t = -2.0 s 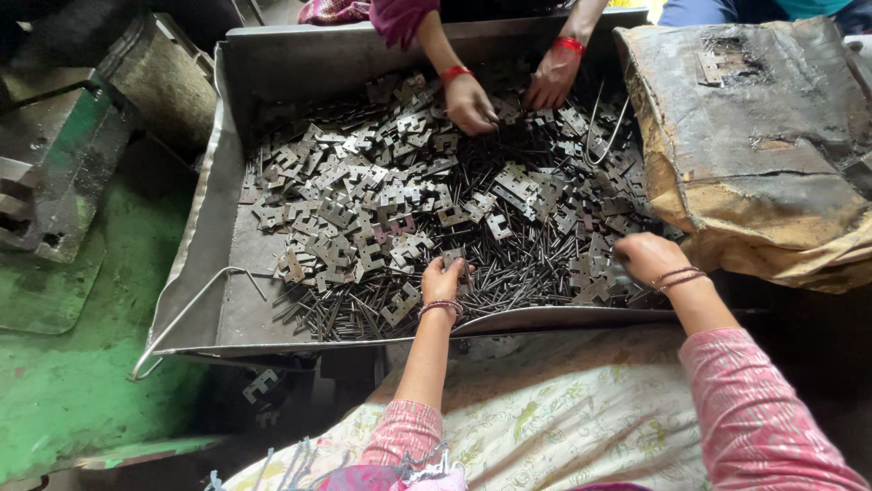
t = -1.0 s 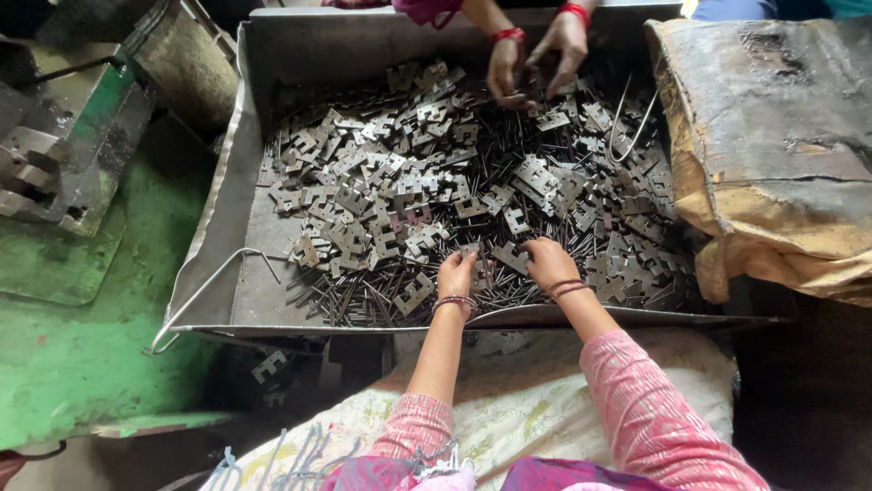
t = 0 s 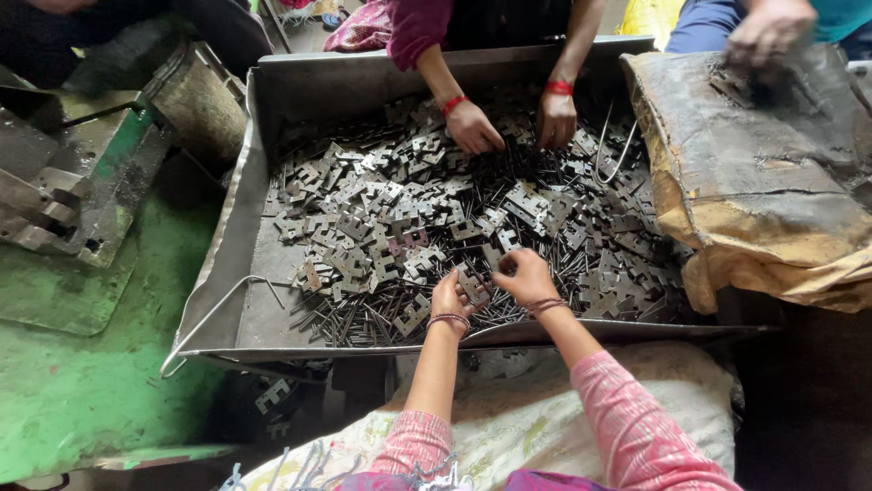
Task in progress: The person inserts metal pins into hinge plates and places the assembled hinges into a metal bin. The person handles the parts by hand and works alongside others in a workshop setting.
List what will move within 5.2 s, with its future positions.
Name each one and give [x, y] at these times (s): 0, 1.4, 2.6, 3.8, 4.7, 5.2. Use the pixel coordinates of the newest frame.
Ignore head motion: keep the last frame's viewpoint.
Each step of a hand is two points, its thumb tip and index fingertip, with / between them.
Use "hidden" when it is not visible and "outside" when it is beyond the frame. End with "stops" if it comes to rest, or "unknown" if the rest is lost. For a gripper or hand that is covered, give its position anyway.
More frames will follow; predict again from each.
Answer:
notched steel hinge plate: [473, 286] [705, 170] [814, 161] hidden hidden hidden
notched steel hinge plate: [493, 256] [707, 173] [814, 161] hidden hidden hidden
left hand: [454, 270]/[464, 271] [419, 263]/[416, 252] [488, 261]/[495, 248] [470, 247]/[472, 248] [469, 269]/[469, 267] [491, 285]/[486, 278]
right hand: [496, 276]/[504, 267] [687, 179]/[695, 161] [580, 278]/[580, 263] [586, 278]/[585, 260] [582, 281]/[582, 267] [619, 282]/[613, 271]

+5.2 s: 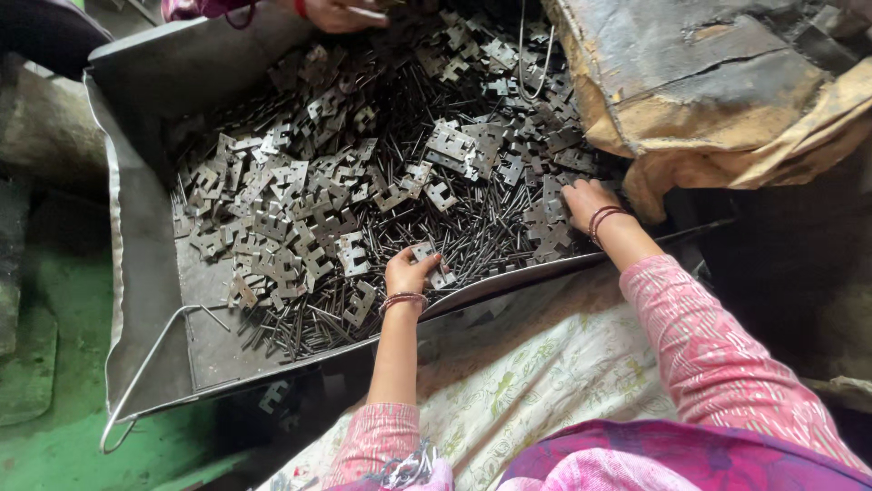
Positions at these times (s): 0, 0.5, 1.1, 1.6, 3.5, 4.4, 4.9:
notched steel hinge plate: [433, 265] [436, 264] [426, 256] [435, 262] hidden [720, 26] hidden
notched steel hinge plate: [559, 195] [549, 200] [490, 231] [437, 258] hidden [736, 24] hidden
left hand: [438, 255]/[432, 248] [447, 255]/[441, 249] [415, 233]/[438, 245] [416, 237]/[438, 244] [381, 305]/[359, 289] [452, 247]/[451, 249] [456, 249]/[449, 243]
right hand: [576, 211]/[568, 199] [545, 212]/[542, 206] [441, 271]/[431, 268] [442, 240]/[425, 238] unknown

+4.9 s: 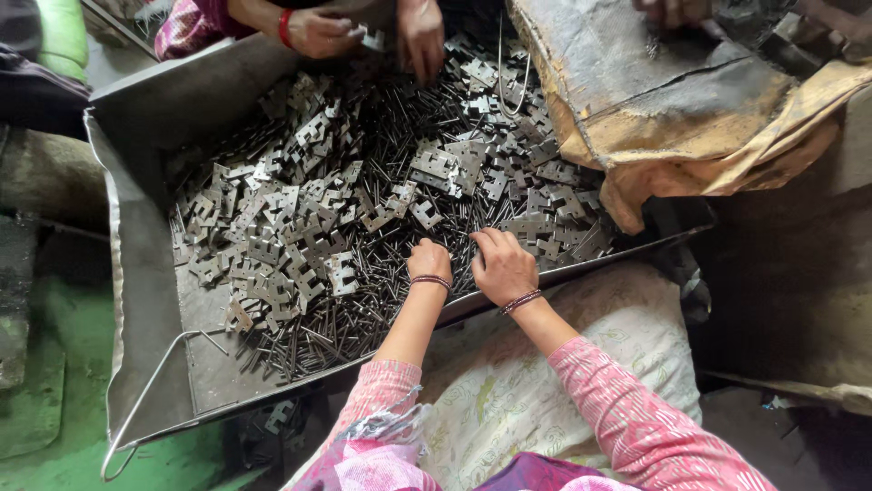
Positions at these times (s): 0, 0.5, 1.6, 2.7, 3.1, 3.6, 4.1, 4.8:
notched steel hinge plate: hidden [398, 259] [389, 279] [400, 279] [403, 277] [408, 277] [395, 272] [402, 273]
notched steel hinge plate: hidden hidden hidden hidden [453, 250] [446, 243] [378, 278] [404, 271]
left hand: [437, 260]/[431, 254] [411, 263]/[404, 253] [394, 265]/[386, 261] [394, 271]/[395, 260] [392, 269]/[395, 260] [386, 265]/[392, 259] [375, 260]/[392, 256] [390, 264]/[397, 251]
right hand: [477, 253]/[473, 234] [492, 239]/[491, 223] [504, 225]/[506, 219] [420, 262]/[430, 258] [461, 260]/[467, 248] [453, 250]/[461, 240] [386, 284]/[403, 274] [410, 283]/[404, 259]

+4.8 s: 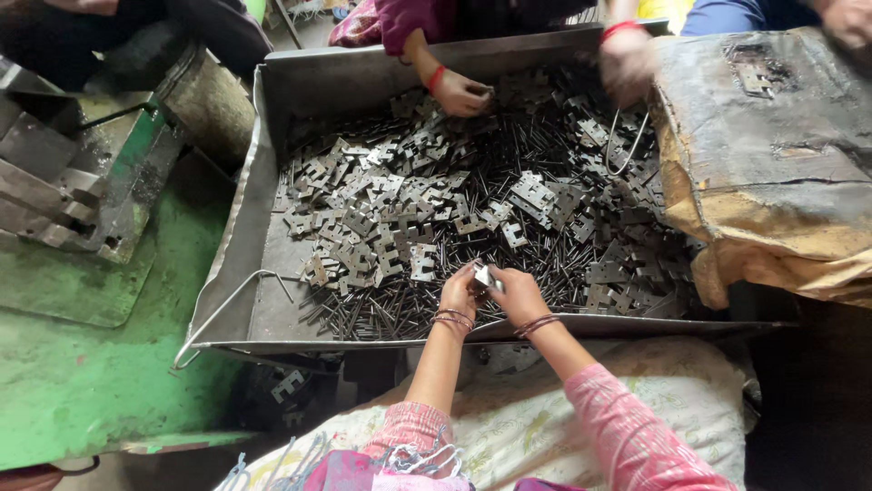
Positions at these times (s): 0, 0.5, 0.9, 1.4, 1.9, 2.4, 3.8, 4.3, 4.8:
notched steel hinge plate: [484, 277] [759, 150] [818, 122] [802, 135] [802, 135] hidden hidden hidden hidden
notched steel hinge plate: [486, 276] [763, 149] [827, 122] [816, 134] [816, 134] hidden hidden hidden hidden
notched steel hinge plate: [422, 262] [422, 262] [427, 249] [441, 256] [432, 264] [477, 275] [488, 276] stops
notched steel hinge plate: hidden hidden hidden hidden hidden hidden [599, 270] [592, 265] [570, 236]
left hand: [469, 267]/[478, 259] [422, 272]/[430, 251] [419, 278]/[433, 251] [444, 268]/[444, 253] [422, 246]/[423, 242] [475, 269]/[468, 259] [483, 276]/[480, 264] stops
right hand: [491, 287]/[491, 264] [752, 163]/[750, 148] [810, 131]/[834, 105] [543, 255]/[541, 252] [515, 265]/[514, 264] [503, 282]/[515, 277] [611, 277]/[610, 259] [601, 279]/[596, 261] [562, 250]/[570, 244]

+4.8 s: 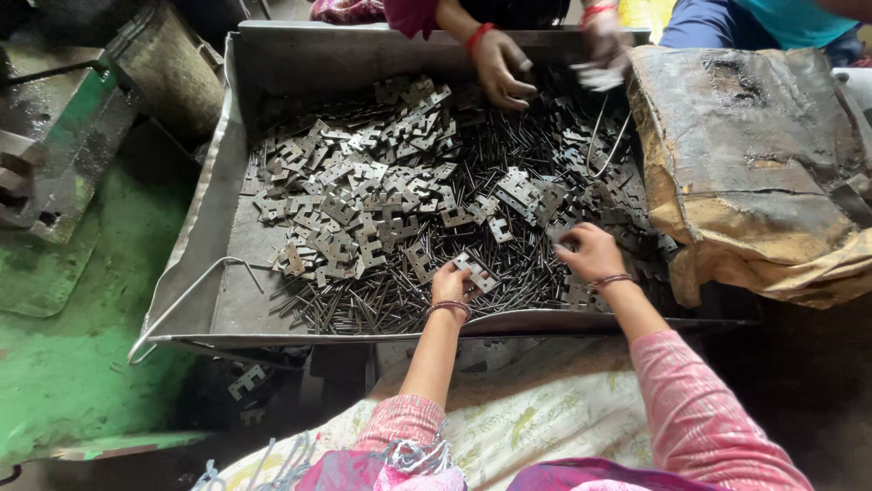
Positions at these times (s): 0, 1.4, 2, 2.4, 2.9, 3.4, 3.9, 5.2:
notched steel hinge plate: [474, 273] [545, 218] [767, 135] [766, 153] stops
notched steel hinge plate: [563, 237] [551, 217] [776, 132] [779, 153] stops
notched steel hinge plate: hidden hidden [427, 252] [430, 255] [457, 257] [475, 266] stops
left hand: [468, 271]/[472, 261] [441, 258]/[447, 251] [433, 264]/[414, 251] [433, 272]/[411, 242] [466, 265]/[454, 248] [479, 275]/[475, 255] [473, 272]/[471, 254] [468, 270]/[469, 256]
right hand: [556, 250]/[562, 245] [553, 233]/[554, 211] [763, 151]/[777, 128] [486, 271]/[493, 269] [507, 268]/[512, 265] [507, 268]/[519, 269] [543, 250]/[550, 243] [583, 282]/[589, 273]

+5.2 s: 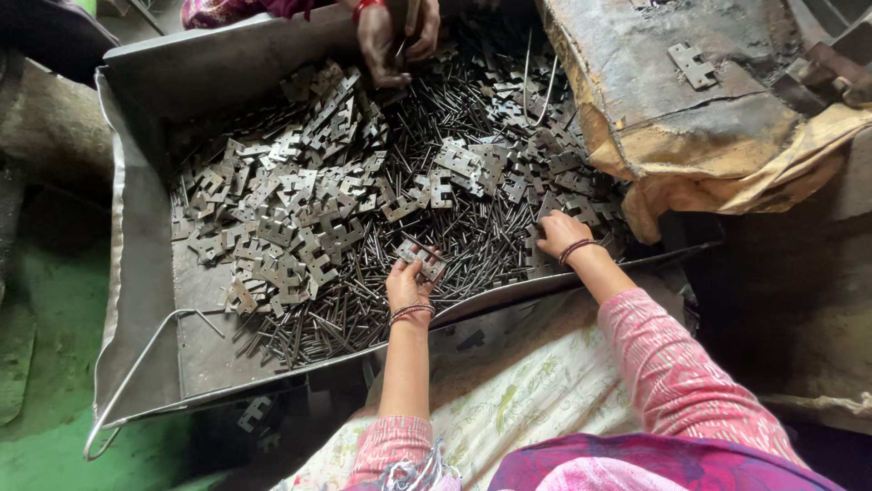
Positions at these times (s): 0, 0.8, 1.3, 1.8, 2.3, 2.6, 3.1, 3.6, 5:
notched steel hinge plate: [421, 259] [428, 258] [420, 253] [425, 256] [420, 252] [426, 255] [567, 110] hidden hidden
notched steel hinge plate: [550, 209] [455, 220] [422, 247] [429, 251] [423, 251] [428, 254] [571, 108] hidden hidden
left hand: [418, 263]/[416, 247] [420, 259]/[422, 244] [418, 257]/[419, 242] [418, 260]/[418, 247] [426, 260]/[411, 239] [434, 261]/[421, 232] [416, 251]/[418, 241] [319, 260]/[317, 251] [394, 237]/[392, 234]
right hand: [539, 242]/[543, 230] [476, 222]/[472, 203] [442, 259]/[441, 239] [447, 262]/[441, 245] [439, 271]/[431, 241] [446, 272]/[438, 245] [579, 129]/[578, 115] unknown

